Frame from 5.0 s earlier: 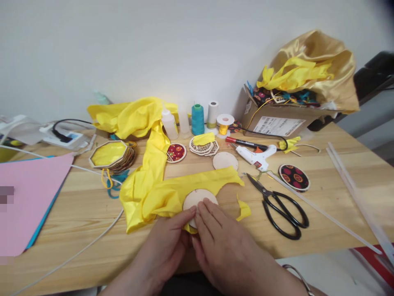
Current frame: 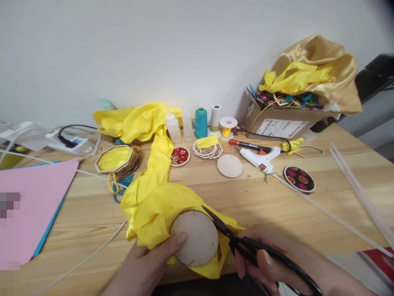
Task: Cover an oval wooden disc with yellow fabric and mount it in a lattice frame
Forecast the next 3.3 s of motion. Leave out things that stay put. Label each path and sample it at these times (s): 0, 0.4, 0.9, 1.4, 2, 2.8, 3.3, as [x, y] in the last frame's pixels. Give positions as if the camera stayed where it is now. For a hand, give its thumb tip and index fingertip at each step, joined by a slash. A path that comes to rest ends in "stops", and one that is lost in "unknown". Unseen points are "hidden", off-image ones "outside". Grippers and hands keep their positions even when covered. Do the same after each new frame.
oval wooden disc: [194, 238] [195, 240] [196, 242] [199, 246] [199, 251] [202, 258] [202, 259]
long piece of yellow fabric: [156, 206] [156, 207] [157, 207] [159, 208] [162, 206] [167, 208] [168, 209]
black scissors: [248, 249] [249, 251] [250, 248] [253, 248] [254, 244] [259, 243] [255, 240]
left hand: [189, 233]/[183, 208] [188, 232]/[183, 207] [189, 234]/[184, 207] [190, 234]/[191, 222] [192, 238]/[193, 229] [198, 246]/[204, 232] [196, 249]/[204, 233]
right hand: [255, 251]/[241, 275] [245, 263]/[249, 275] [249, 267]/[252, 275] [258, 262]/[256, 275] [249, 269]/[258, 273] [259, 277]/[266, 262] [251, 270]/[265, 268]

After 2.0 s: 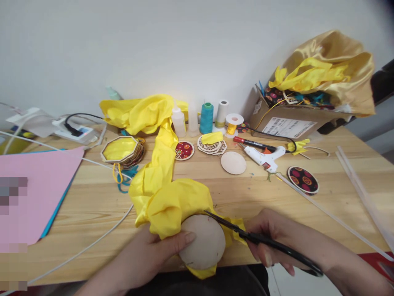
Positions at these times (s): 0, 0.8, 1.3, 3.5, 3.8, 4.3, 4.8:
oval wooden disc: [202, 242] [204, 249] [204, 250] [209, 260] [210, 259] [210, 257] [192, 207]
long piece of yellow fabric: [166, 197] [171, 200] [172, 200] [176, 203] [177, 203] [176, 202] [164, 179]
black scissors: [255, 239] [261, 239] [256, 236] [254, 230] [254, 230] [256, 227] [276, 194]
left hand: [195, 229]/[196, 221] [201, 237]/[206, 225] [198, 240]/[207, 226] [205, 249]/[205, 253] [206, 250]/[205, 253] [207, 246]/[213, 241] [187, 199]/[186, 178]
right hand: [250, 262]/[258, 267] [260, 270]/[266, 257] [252, 263]/[266, 263] [256, 265]/[270, 240] [253, 253]/[271, 231] [262, 256]/[276, 226] [266, 196]/[277, 199]

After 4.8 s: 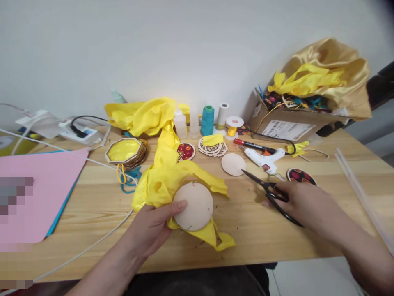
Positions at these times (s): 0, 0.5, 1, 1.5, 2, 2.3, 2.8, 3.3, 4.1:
oval wooden disc: [193, 206] [208, 224] [211, 239] [212, 242] [216, 233] [217, 224] [214, 218] [211, 222] [210, 221]
long piece of yellow fabric: [166, 179] [171, 187] [174, 193] [175, 195] [175, 189] stops
left hand: [188, 199]/[187, 178] [201, 215]/[201, 195] [207, 231]/[212, 207] [208, 231]/[213, 209] [210, 222]/[215, 204] [202, 202]/[211, 193] [204, 210]/[214, 197] [211, 218]/[216, 199] [213, 216]/[216, 202]
right hand: [265, 197]/[277, 200] [237, 210]/[236, 211] [211, 229]/[198, 219] [216, 229]/[207, 230] [219, 220]/[216, 228] [219, 211]/[216, 216] [216, 205]/[214, 210] [214, 208]/[215, 215] [214, 208]/[214, 215]

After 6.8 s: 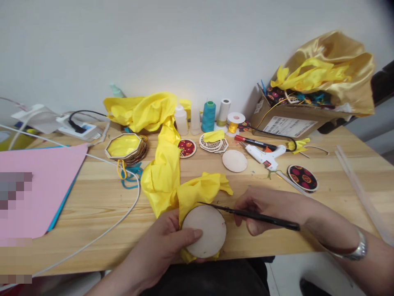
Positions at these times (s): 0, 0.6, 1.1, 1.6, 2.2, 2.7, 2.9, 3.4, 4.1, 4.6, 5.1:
oval wooden disc: [204, 231] [204, 238] [204, 243] [204, 243] [204, 247] [204, 247] [203, 244] [203, 246] [204, 253] [204, 256] [201, 245]
black scissors: [247, 215] [244, 216] [247, 217] [246, 216] [248, 216] [249, 217] [249, 216] [249, 217] [247, 221] [246, 221] [270, 213]
left hand: [208, 231]/[213, 219] [206, 237]/[212, 223] [205, 242]/[216, 227] [206, 244]/[215, 233] [207, 249]/[218, 226] [207, 250]/[215, 237] [205, 248]/[215, 227] [204, 249]/[215, 228] [204, 253]/[205, 240] [201, 257]/[201, 248] [201, 246]/[207, 227]
right hand: [240, 233]/[250, 232] [239, 239]/[248, 230] [249, 247]/[248, 230] [246, 239]/[257, 228] [249, 240]/[262, 230] [249, 239]/[261, 233] [250, 238]/[260, 232] [248, 236]/[261, 232] [252, 253]/[264, 226] [248, 243]/[263, 227] [268, 225]/[281, 214]

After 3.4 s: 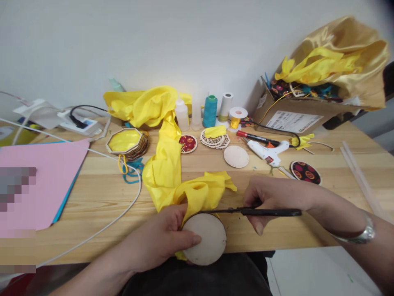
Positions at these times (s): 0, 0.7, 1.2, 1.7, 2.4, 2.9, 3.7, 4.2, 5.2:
oval wooden disc: [203, 239] [204, 246] [204, 249] [202, 239] [209, 237] [207, 239] [207, 228] [214, 195] [205, 217]
long piece of yellow fabric: [177, 187] [177, 188] [177, 189] [177, 187] [179, 185] [177, 185] [175, 183] [174, 174] [174, 177]
black scissors: [250, 211] [248, 215] [247, 216] [272, 208] [276, 192] stops
left hand: [204, 242]/[216, 222] [204, 246]/[206, 234] [201, 250]/[201, 241] [201, 240]/[208, 221] [208, 238]/[218, 210] [203, 241]/[211, 223] [205, 226]/[210, 223] [165, 172]/[165, 164] [200, 212]/[205, 201]
right hand: [248, 230]/[262, 227] [253, 247]/[265, 221] [248, 237]/[264, 222] [269, 220]/[282, 210] [222, 239]/[212, 219] [209, 230]/[206, 229] [210, 220]/[213, 233] [220, 185]/[211, 183] [209, 204]/[202, 206]

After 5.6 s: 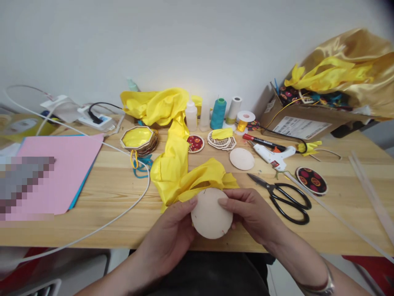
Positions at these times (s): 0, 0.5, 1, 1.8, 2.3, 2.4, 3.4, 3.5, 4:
oval wooden disc: [212, 213] [211, 212] [209, 212] [204, 236] [198, 215] [201, 200] [208, 198] stops
long piece of yellow fabric: [183, 177] [184, 178] [185, 176] [183, 182] [204, 136] [210, 131] [213, 145] stops
left hand: [199, 196]/[209, 189] [212, 205]/[217, 197] [212, 206]/[218, 201] [207, 230]/[215, 222] [200, 208]/[208, 203] [205, 194]/[210, 191] [213, 193]/[217, 188] stops
right hand: [218, 200]/[210, 200] [218, 199]/[211, 200] [217, 200]/[209, 201] [200, 177]/[198, 169] [223, 127]/[216, 130] [236, 125]/[229, 121] [216, 188]/[219, 192] stops

